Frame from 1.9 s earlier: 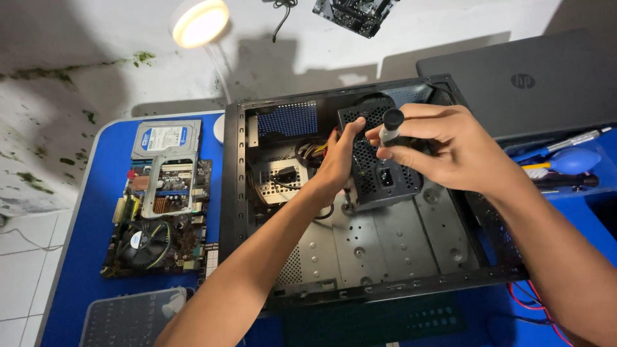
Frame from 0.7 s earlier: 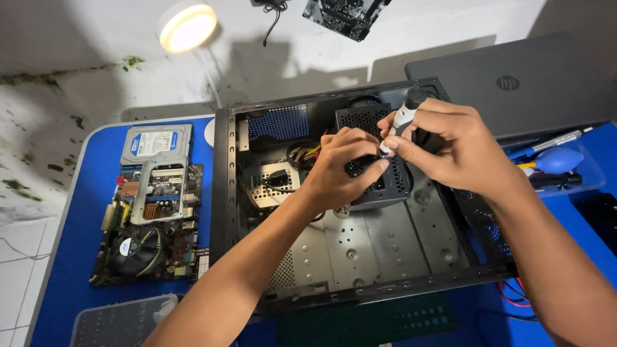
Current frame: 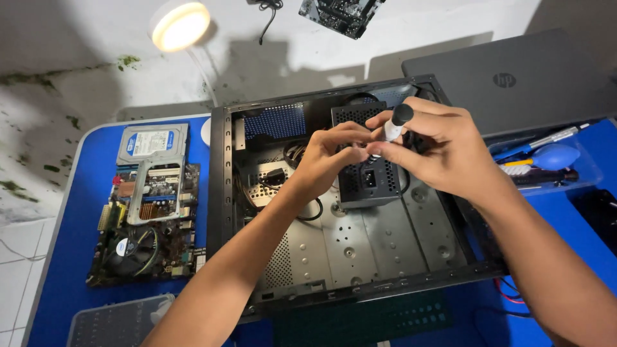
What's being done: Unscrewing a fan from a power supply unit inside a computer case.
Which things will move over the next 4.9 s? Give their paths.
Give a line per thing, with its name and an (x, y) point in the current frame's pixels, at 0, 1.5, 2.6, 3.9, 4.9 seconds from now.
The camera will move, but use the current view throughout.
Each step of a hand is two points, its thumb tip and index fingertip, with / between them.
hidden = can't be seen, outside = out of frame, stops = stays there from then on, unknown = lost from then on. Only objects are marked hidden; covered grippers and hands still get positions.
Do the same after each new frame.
black and white screwdriver: (390, 132) (377, 129) (379, 133) (375, 135) (371, 142)
left hand: (365, 154)/(379, 145) (366, 161)/(370, 162) (358, 152)/(369, 161) (364, 143)/(370, 157) (360, 150)/(381, 146)
right hand: (372, 150)/(384, 153) (374, 145)/(388, 127) (368, 148)/(364, 142) (364, 151)/(380, 154) (361, 160)/(358, 151)

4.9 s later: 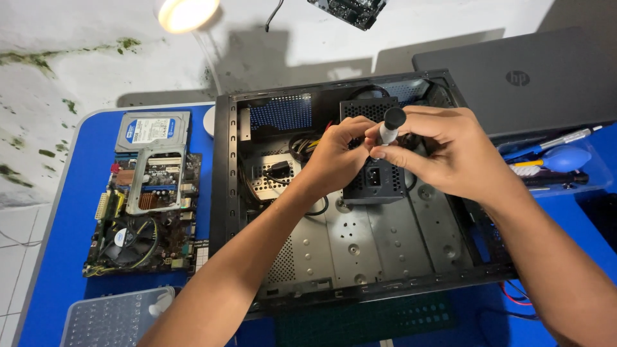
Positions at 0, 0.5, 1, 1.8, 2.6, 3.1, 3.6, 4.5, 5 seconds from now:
black and white screwdriver: (387, 135) (391, 130) (386, 138) (399, 119) (410, 133) (389, 131) (419, 126) (453, 135) (449, 137)
black power supply unit: (373, 153) (373, 154) (371, 153) (373, 153) (375, 154) (371, 154) (378, 151) (390, 151) (395, 152)
left hand: (370, 144)/(392, 140) (378, 138)/(395, 123) (371, 142)/(387, 148) (374, 141)/(384, 150) (378, 141)/(391, 148) (387, 140)/(400, 145) (365, 134)/(360, 92) (386, 137)/(378, 109) (388, 136)/(382, 122)
right hand: (376, 154)/(372, 145) (380, 148)/(378, 144) (382, 156)/(392, 152) (395, 135)/(389, 130) (388, 120)/(387, 159) (357, 125)/(385, 164) (379, 116)/(406, 160) (417, 142)/(469, 186) (417, 140)/(477, 186)

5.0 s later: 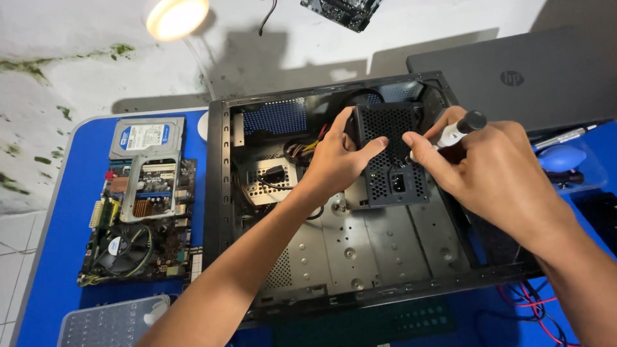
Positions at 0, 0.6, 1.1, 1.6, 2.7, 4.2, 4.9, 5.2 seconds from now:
black and white screwdriver: (443, 141) (440, 138) (442, 138) (436, 139) (433, 125) (427, 135) (435, 138) (459, 151)
left hand: (382, 140)/(376, 126) (380, 138)/(375, 125) (380, 138)/(373, 124) (378, 139)/(372, 128) (377, 137)/(374, 121) (373, 137)/(370, 118) (371, 137)/(367, 117) (373, 135)/(364, 111)
right hand: (410, 144)/(471, 190) (407, 146)/(426, 148) (413, 151)/(424, 146) (404, 157)/(416, 150) (403, 145)/(426, 154) (396, 150)/(426, 177) (406, 156)/(441, 175) (421, 164)/(424, 165)

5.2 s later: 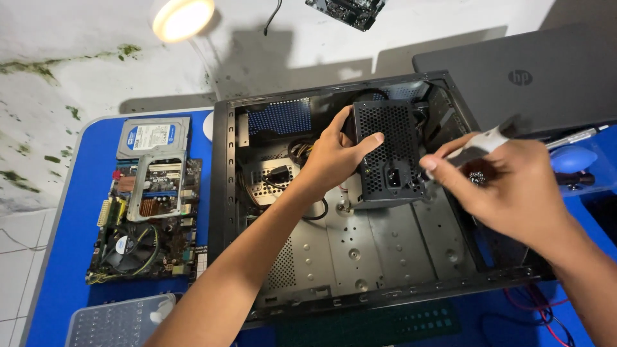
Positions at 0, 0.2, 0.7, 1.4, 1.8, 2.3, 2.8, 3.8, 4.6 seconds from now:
black and white screwdriver: (467, 152) (457, 159) (438, 161) (430, 159) (441, 165) (437, 163) (430, 164) (433, 168) (436, 165)
right hand: (428, 165)/(431, 166) (420, 175)/(430, 181) (404, 181)/(430, 190) (395, 186)/(422, 191) (401, 183)/(428, 187) (409, 185)/(414, 188) (400, 187)/(412, 185) (405, 191)/(408, 192) (408, 177)/(449, 204)

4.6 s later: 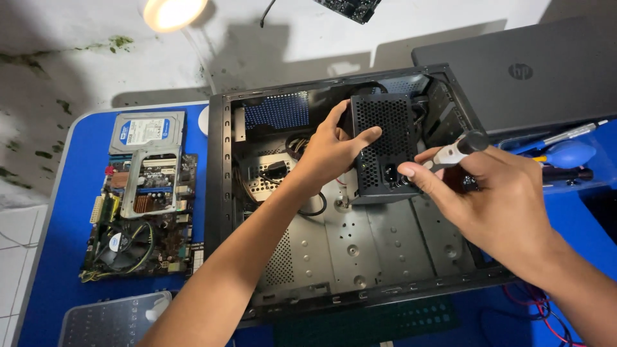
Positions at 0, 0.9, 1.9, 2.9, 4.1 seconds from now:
black and white screwdriver: (439, 160) (435, 163) (443, 163) (437, 165) (434, 123)
right hand: (410, 172)/(451, 200) (407, 183)/(408, 181) (407, 175)/(431, 169) (409, 184)/(412, 179) (411, 132)/(433, 157)

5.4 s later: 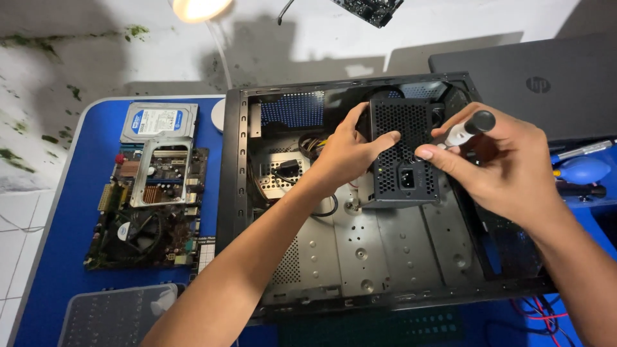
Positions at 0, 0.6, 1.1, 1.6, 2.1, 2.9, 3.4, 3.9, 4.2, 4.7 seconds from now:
black and white screwdriver: (451, 139) (449, 135) (452, 132) (446, 130) (467, 111) (464, 128) (447, 131) (461, 114) (508, 99) (488, 102)
black power supply unit: (402, 153) (402, 153) (402, 154) (401, 154) (399, 153) (401, 153) (400, 154) (401, 153) (402, 153) (424, 150)
left hand: (396, 134)/(383, 108) (396, 134)/(377, 106) (396, 135)/(381, 107) (394, 133)/(386, 112) (394, 134)/(386, 111) (395, 133)/(387, 111) (395, 134)/(390, 116) (394, 134)/(385, 109) (398, 134)/(384, 105) (403, 151)/(388, 111)
right hand: (423, 151)/(448, 156) (420, 150)/(440, 146) (423, 149)/(441, 149) (429, 148)/(417, 131) (455, 123)/(442, 121) (428, 140)/(463, 158) (426, 147)/(430, 146) (451, 124)/(449, 150) (508, 94)/(491, 115) (432, 125)/(461, 127)

